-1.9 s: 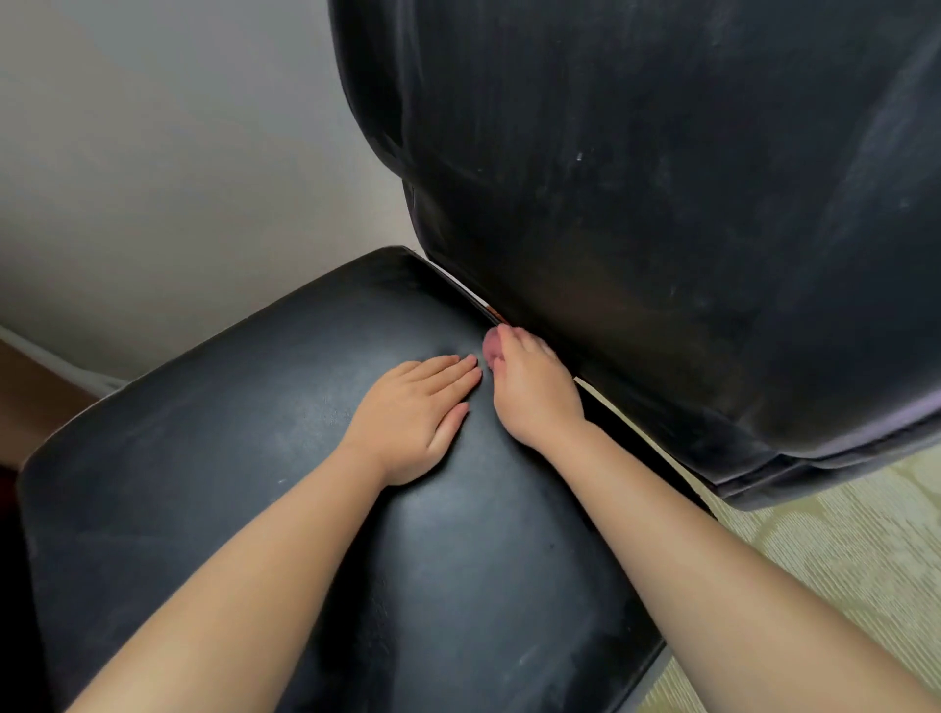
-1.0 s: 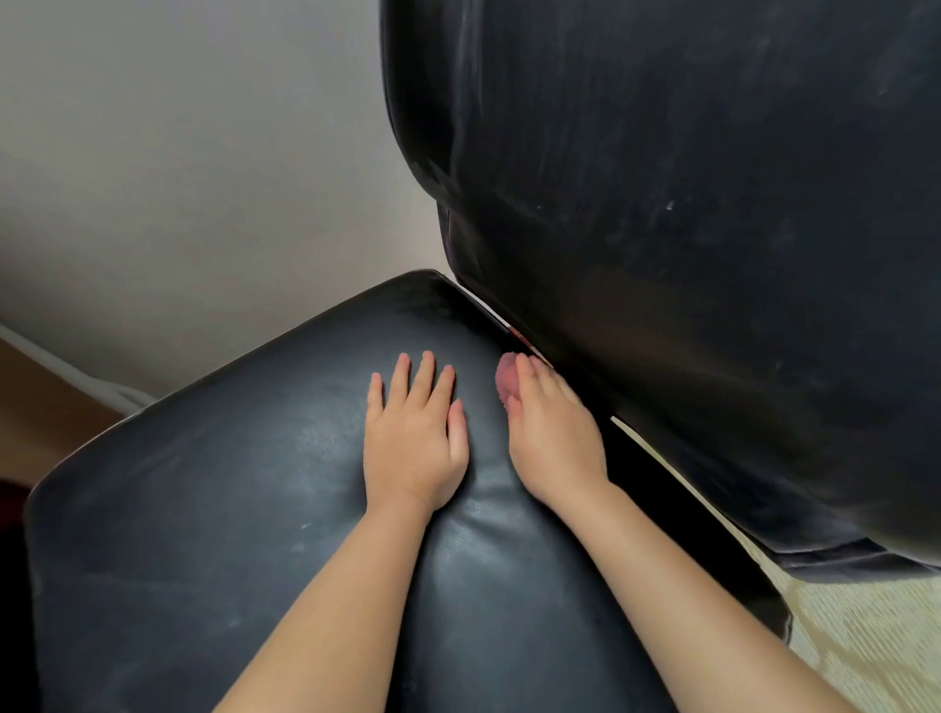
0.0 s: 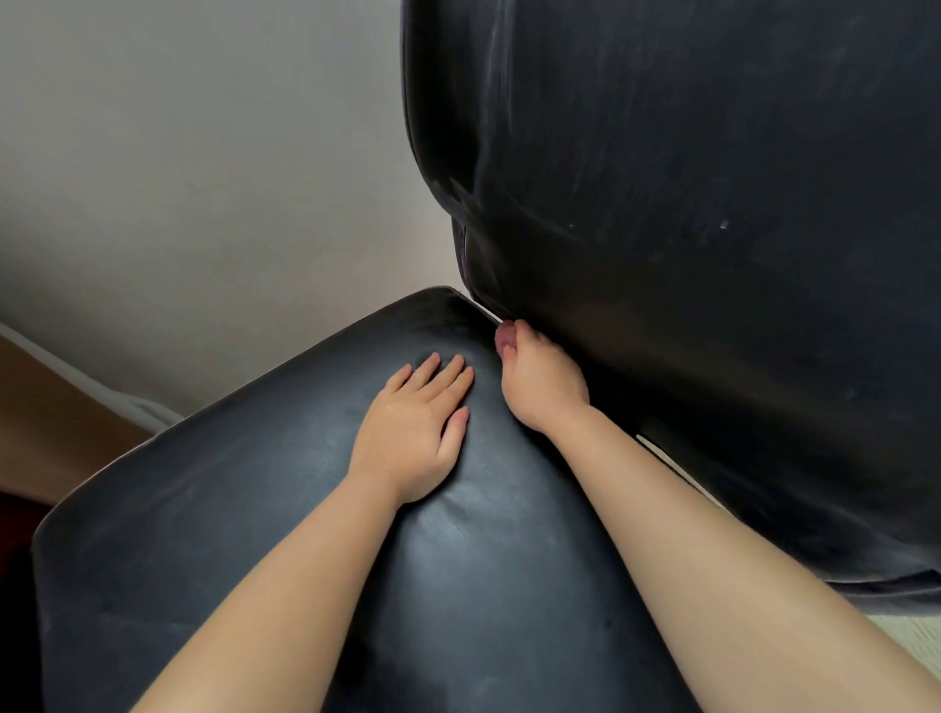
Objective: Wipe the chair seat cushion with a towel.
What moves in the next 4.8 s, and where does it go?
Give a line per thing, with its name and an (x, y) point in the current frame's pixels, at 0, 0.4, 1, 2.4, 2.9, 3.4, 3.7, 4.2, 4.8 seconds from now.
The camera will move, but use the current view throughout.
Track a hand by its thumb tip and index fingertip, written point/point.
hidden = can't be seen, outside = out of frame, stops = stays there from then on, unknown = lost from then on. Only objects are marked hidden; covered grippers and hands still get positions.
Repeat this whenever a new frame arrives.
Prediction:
small pink towel: (504, 337) (489, 334) (477, 316) (489, 362) (453, 314) (440, 304) (420, 283) (404, 285) (388, 291)
left hand: (464, 405)/(466, 373) (448, 392)/(439, 364) (447, 383)/(442, 365) (441, 430)/(450, 378) (409, 379)/(400, 346) (399, 352)/(408, 318) (392, 358)/(389, 338) (374, 357)/(368, 345) (368, 356)/(367, 348)
right hand: (509, 344)/(514, 334) (496, 345)/(497, 333) (484, 323)/(483, 318) (491, 376)/(502, 336) (457, 323)/(464, 303) (443, 310)/(446, 290) (421, 283)/(421, 284) (410, 288)/(398, 287) (399, 288)/(381, 291)

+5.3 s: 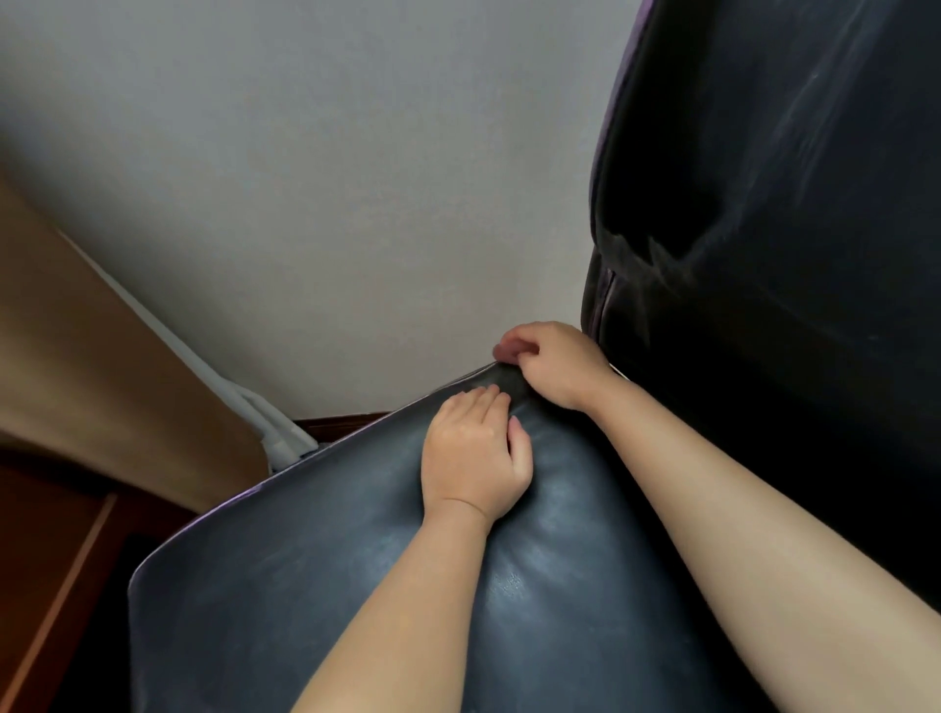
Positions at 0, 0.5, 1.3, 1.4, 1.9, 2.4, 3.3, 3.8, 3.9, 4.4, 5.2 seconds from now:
small pink towel: (507, 351) (540, 327) (459, 366) (461, 368) (449, 369) (422, 388) (399, 398) (393, 395) (390, 409) (370, 421) (348, 440)
left hand: (509, 420)/(504, 412) (487, 441)/(489, 422) (427, 465)/(431, 442) (425, 463)/(429, 439) (426, 461)/(430, 438) (407, 484)/(417, 458) (373, 509)/(380, 469) (367, 499)/(368, 457) (367, 498)/(368, 457) (366, 497)/(365, 461) (287, 572)/(307, 520)
right hand: (527, 356)/(494, 350) (554, 334)/(534, 324) (475, 365)/(449, 369) (476, 365)/(452, 369) (462, 370)/(439, 373) (445, 392)/(432, 402) (406, 393)/(388, 394) (400, 397)/(385, 395) (399, 411)/(383, 410) (379, 421)/(359, 423) (352, 438)/(335, 436)

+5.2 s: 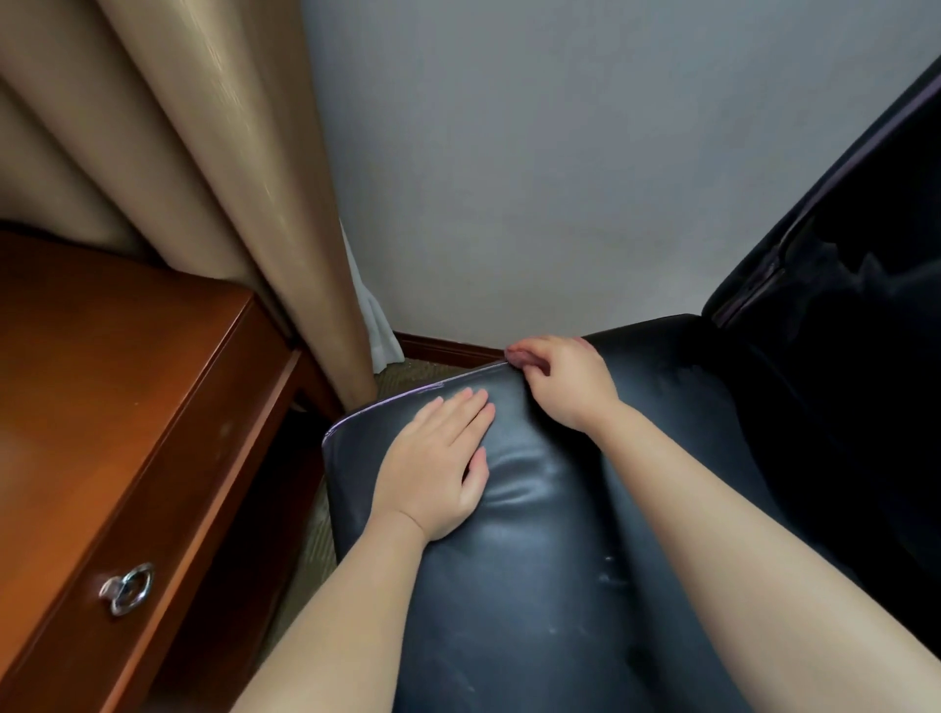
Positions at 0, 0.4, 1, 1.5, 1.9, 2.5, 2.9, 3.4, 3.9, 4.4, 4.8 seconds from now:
small pink towel: (519, 357) (510, 352) (485, 364) (474, 360) (468, 362) (459, 368) (435, 375) (411, 386) (401, 392) (385, 392) (344, 418)
left hand: (479, 444)/(486, 410) (477, 438)/(488, 401) (478, 432)/(475, 401) (473, 423)/(462, 398) (471, 419)/(457, 396) (452, 444)/(448, 411) (419, 453)/(424, 418) (405, 458)/(403, 428) (367, 451)/(357, 428) (306, 482)/(303, 460) (314, 473)/(326, 454)
right hand: (526, 356)/(506, 351) (506, 347)/(498, 353) (496, 361)/(477, 363) (484, 350)/(467, 361) (480, 353)/(464, 360) (468, 361)/(453, 362) (442, 368)/(431, 374) (420, 379)/(408, 386) (406, 381)/(394, 390) (387, 384)/(380, 392) (349, 411)/(341, 417)

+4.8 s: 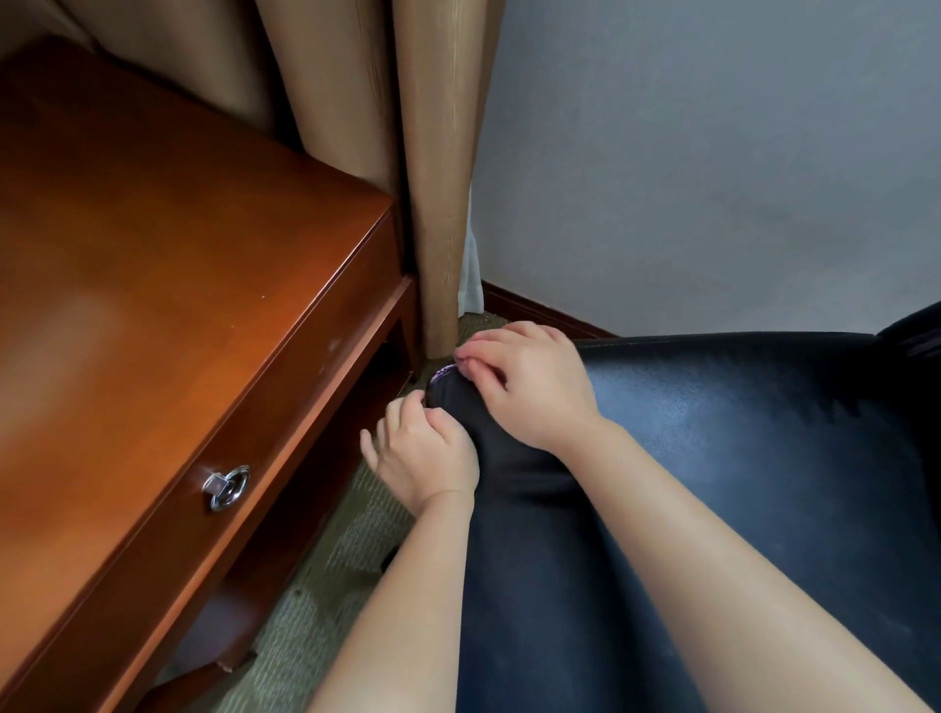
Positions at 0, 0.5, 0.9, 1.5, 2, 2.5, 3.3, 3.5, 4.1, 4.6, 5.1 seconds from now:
small pink towel: (463, 363) (438, 370) (476, 352) (540, 332) (551, 346) (671, 476) outside outside outside hidden hidden
left hand: (423, 415)/(423, 395) (420, 410)/(429, 400) (419, 414)/(426, 395) (425, 410)/(423, 379) (462, 412)/(462, 371) (559, 473)/(567, 418) outside outside outside unknown
right hand: (472, 357)/(457, 361) (441, 363)/(429, 371) (484, 349)/(470, 355) (547, 329)/(532, 331) (553, 344)/(545, 336) (696, 477)/(653, 454) outside outside outside unknown

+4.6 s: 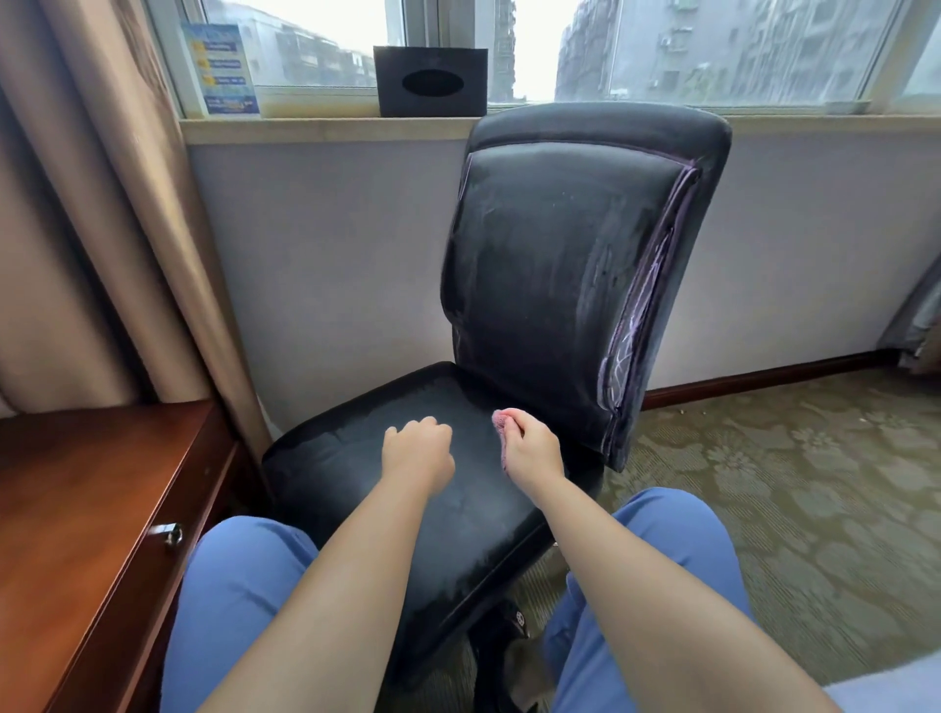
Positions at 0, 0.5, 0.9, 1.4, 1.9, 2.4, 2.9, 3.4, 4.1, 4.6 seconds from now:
small pink towel: (500, 422) (551, 369) (558, 386) (493, 492) (432, 547) (427, 562) (374, 624) (439, 554) (555, 477) (579, 465)
left hand: (436, 444)/(440, 433) (490, 400)/(493, 392) (502, 414)/(508, 407) (437, 529)/(448, 518) (414, 549)/(414, 520) (368, 540)/(408, 520) (373, 533)/(407, 519) (407, 525)/(422, 522) (463, 502)/(465, 483) (489, 487)/(489, 468)
right hand: (508, 416)/(491, 421) (560, 363)/(543, 361) (571, 380)/(553, 379) (501, 492)/(490, 489) (434, 552)/(435, 543) (433, 580)/(429, 558) (395, 643)/(375, 626) (446, 570)/(447, 539) (553, 489)/(571, 470) (569, 474)/(593, 462)

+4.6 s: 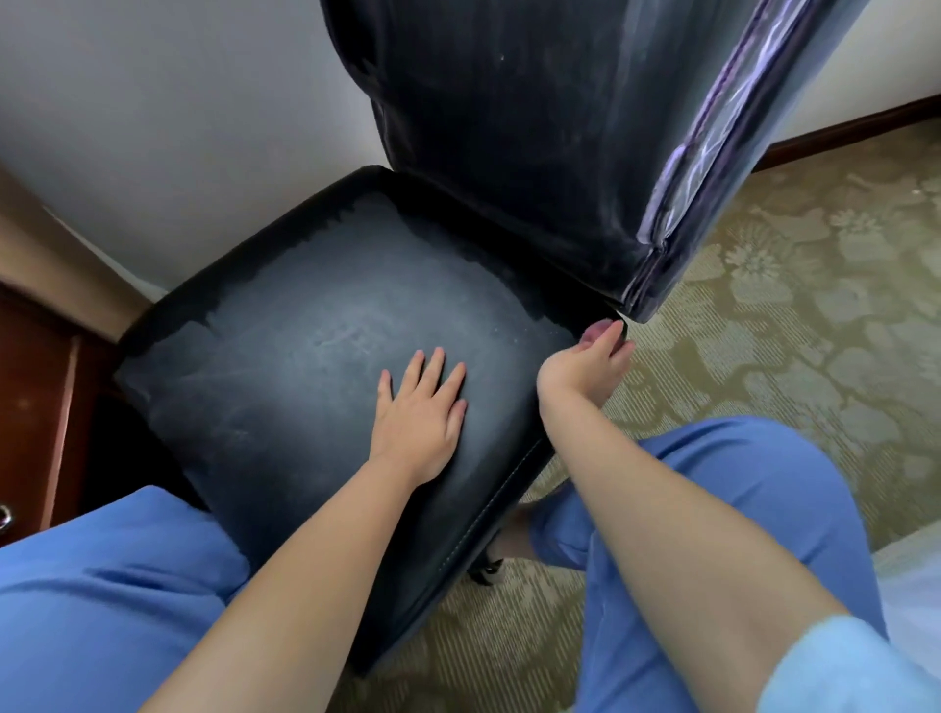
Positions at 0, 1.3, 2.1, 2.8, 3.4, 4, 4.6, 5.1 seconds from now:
small pink towel: (595, 334) (575, 280) (448, 212) (349, 172) (247, 232) (113, 346) (111, 443) (168, 313)
left hand: (462, 393)/(459, 356) (472, 317)/(475, 300) (365, 250)/(360, 241) (283, 233)/(282, 238) (167, 263)/(146, 229) (35, 363)/(35, 352) outside/(23, 387) (101, 350)/(114, 324)
right hand: (581, 349)/(616, 325) (574, 287)/(586, 279) (453, 213)/(458, 212) (351, 169)/(352, 173) (245, 227)/(248, 236) (108, 344)/(118, 345) (100, 445)/(114, 443) (177, 296)/(158, 317)

